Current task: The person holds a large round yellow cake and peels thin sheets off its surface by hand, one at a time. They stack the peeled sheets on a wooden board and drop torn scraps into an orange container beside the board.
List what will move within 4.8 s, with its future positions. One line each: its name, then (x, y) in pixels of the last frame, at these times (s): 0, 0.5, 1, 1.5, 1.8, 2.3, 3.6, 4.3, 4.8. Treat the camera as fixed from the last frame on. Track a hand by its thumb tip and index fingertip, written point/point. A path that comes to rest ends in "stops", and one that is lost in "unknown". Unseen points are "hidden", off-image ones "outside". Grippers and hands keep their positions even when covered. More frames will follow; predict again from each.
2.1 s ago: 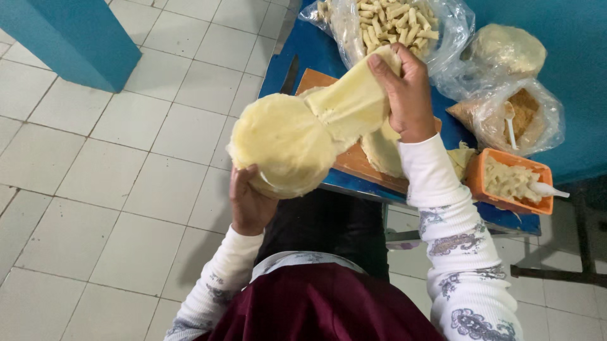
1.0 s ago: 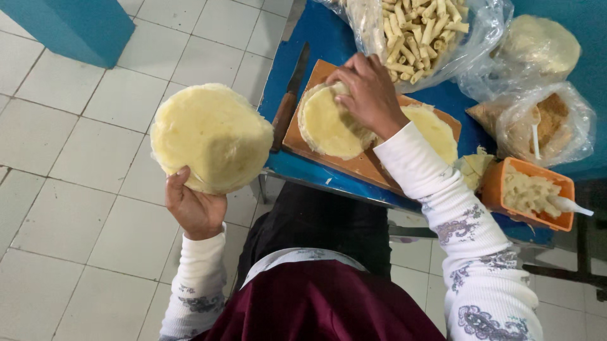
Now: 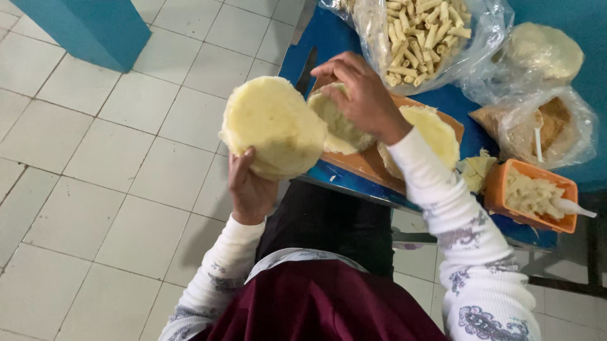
large round yellow stack of sheets: (273, 128) (304, 123) (284, 140) (262, 135) (269, 139) (277, 141) (278, 141) (283, 143) (275, 143)
thin round yellow sheet: hidden (317, 151) (357, 101) (413, 124) (417, 142) (420, 143) (435, 145) (421, 145) (426, 143)
left hand: (249, 151)/(246, 121) (299, 140)/(292, 112) (263, 160)/(257, 130) (241, 160)/(232, 130) (248, 159)/(240, 133) (254, 159)/(248, 131) (255, 160)/(250, 133) (259, 161)/(253, 134) (249, 161)/(243, 134)
right hand: (317, 88)/(314, 73) (334, 108)/(336, 107) (383, 43)/(385, 46) (421, 88)/(424, 82) (431, 117)/(435, 113) (433, 122)/(441, 116) (394, 146)/(391, 133) (398, 114)/(398, 108) (423, 149)/(422, 143)

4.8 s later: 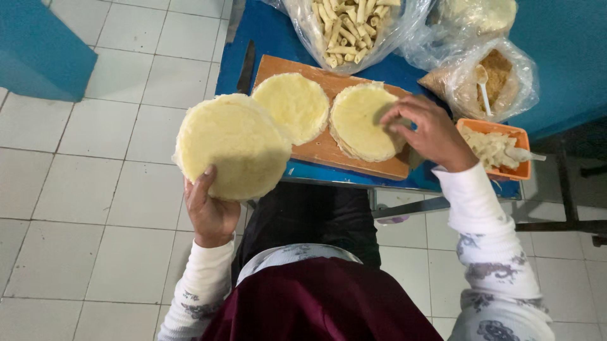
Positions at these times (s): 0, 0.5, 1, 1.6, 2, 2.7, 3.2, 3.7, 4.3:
large round yellow stack of sheets: (233, 147) (243, 147) (264, 141) (297, 112) (296, 112) (312, 121) (315, 119) (314, 120) (316, 130)
thin round yellow sheet: hidden hidden hidden hidden hidden (312, 123) (313, 121) (320, 139) (322, 148)
left hand: (210, 170)/(199, 144) (219, 168)/(212, 140) (237, 159)/(234, 132) (267, 128)/(290, 102) (282, 128)/(286, 103) (313, 145)/(306, 109) (317, 153)/(306, 107) (315, 154)/(307, 107) (310, 142)/(310, 109)
right hand: (384, 125)/(381, 119) (397, 145)/(396, 139) (353, 135)/(348, 99) (310, 135)/(311, 128) (304, 160)/(309, 139) (333, 134)/(327, 138) (328, 146)/(324, 150) (347, 115)/(343, 115) (344, 101)/(353, 104)

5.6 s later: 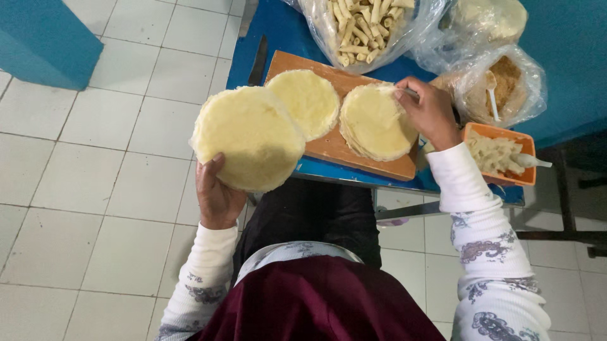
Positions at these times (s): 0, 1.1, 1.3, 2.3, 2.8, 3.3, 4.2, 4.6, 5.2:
large round yellow stack of sheets: (249, 138) (262, 138) (265, 137) (292, 109) (281, 114) (261, 115) (171, 147) (176, 149) (191, 139)
thin round yellow sheet: hidden hidden hidden (285, 138) (255, 135) (245, 134) (277, 92) (291, 104) (288, 86)
left hand: (218, 156)/(216, 128) (231, 156)/(230, 129) (231, 150)/(236, 124) (294, 122)/(284, 97) (285, 132)/(269, 97) (258, 130)/(252, 104) (144, 174)/(136, 153) (148, 171)/(142, 150) (161, 161)/(154, 139)
right hand: (394, 91)/(398, 88) (359, 98)/(360, 92) (356, 117)/(357, 89) (313, 107)/(308, 112) (293, 119)/(290, 127) (269, 107)/(280, 100) (309, 51)/(306, 54) (313, 80)/(316, 72) (324, 116)/(319, 99)

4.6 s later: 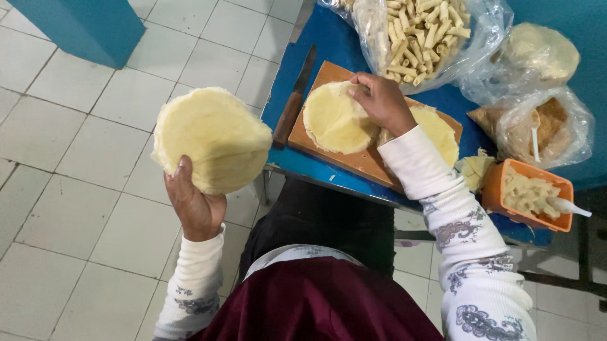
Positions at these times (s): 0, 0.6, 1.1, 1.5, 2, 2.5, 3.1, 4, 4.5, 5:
large round yellow stack of sheets: (211, 140) (227, 133) (296, 106) (319, 102) (355, 125) (336, 121) (288, 111) (345, 111) stops
thin round yellow sheet: hidden hidden hidden (326, 107) (384, 127) (411, 134) (409, 146) (432, 142) stops
left hand: (183, 159)/(179, 136) (198, 151)/(192, 128) (261, 120)/(273, 97) (317, 122)/(307, 90) (356, 138)/(351, 105) (336, 130)/(327, 98) (272, 120)/(263, 95) (304, 115)/(334, 93) (316, 118)/(346, 100) (336, 130)/(340, 97)
right hand: (349, 91)/(353, 83) (355, 128)/(354, 111) (326, 144)/(331, 125) (341, 103)/(338, 100) (402, 97)/(392, 102) (415, 116)/(422, 108) (417, 133)/(423, 123) (364, 144)/(371, 123) (350, 147)/(358, 131) (354, 136)/(358, 133)

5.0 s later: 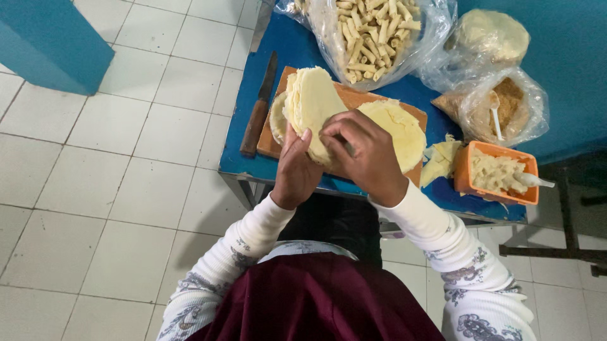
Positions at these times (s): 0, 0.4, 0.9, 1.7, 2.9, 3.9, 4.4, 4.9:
large round yellow stack of sheets: (313, 112) (316, 119) (307, 124) (186, 150) (245, 132) (305, 129) (304, 129) (295, 139)
thin round yellow sheet: hidden (325, 122) (321, 139) (323, 102) (304, 117) hidden hidden hidden
thin round yellow sheet: hidden hidden hidden hidden hidden (319, 126) (322, 138) (353, 108)
left hand: (306, 133)/(308, 100) (318, 142)/(310, 104) (310, 150)/(307, 113) (167, 178)/(149, 148) (222, 153)/(215, 125) (301, 158)/(292, 104) (307, 142)/(301, 108) (276, 155)/(274, 113)
right hand: (323, 137)/(327, 134) (347, 115)/(345, 117) (313, 123)/(324, 108) (309, 77)/(314, 74) (310, 121)/(305, 109) (336, 102)/(333, 110) (311, 125)/(324, 115) (376, 79)/(377, 70)

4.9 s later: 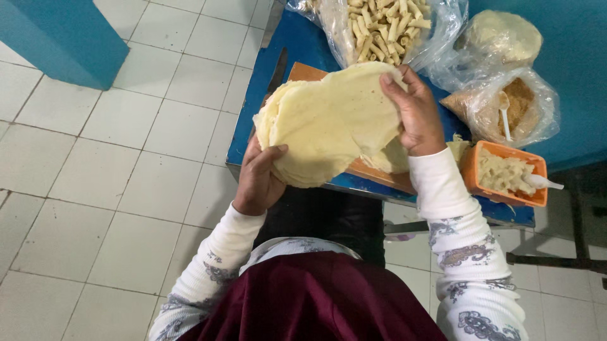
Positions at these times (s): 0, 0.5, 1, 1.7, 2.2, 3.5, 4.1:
large round yellow stack of sheets: (302, 134) (256, 134) (243, 136) (282, 125) (297, 121) (292, 115) (188, 135)
thin round yellow sheet: (360, 106) (400, 108) (391, 135) (394, 131) (392, 136) stops
thin round yellow sheet: hidden hidden hidden hidden hidden (326, 120) (330, 95)
left hand: (283, 150)/(282, 108) (229, 152)/(226, 120) (217, 155)/(211, 124) (249, 132)/(258, 107) (274, 136)/(285, 109) (296, 135)/(284, 105) (170, 154)/(159, 131)
right hand: (385, 77)/(386, 68) (396, 82)/(399, 75) (405, 111)/(412, 107) (374, 158)/(375, 148) (300, 130)/(313, 115) (332, 113)/(322, 105) (334, 69)/(329, 83)

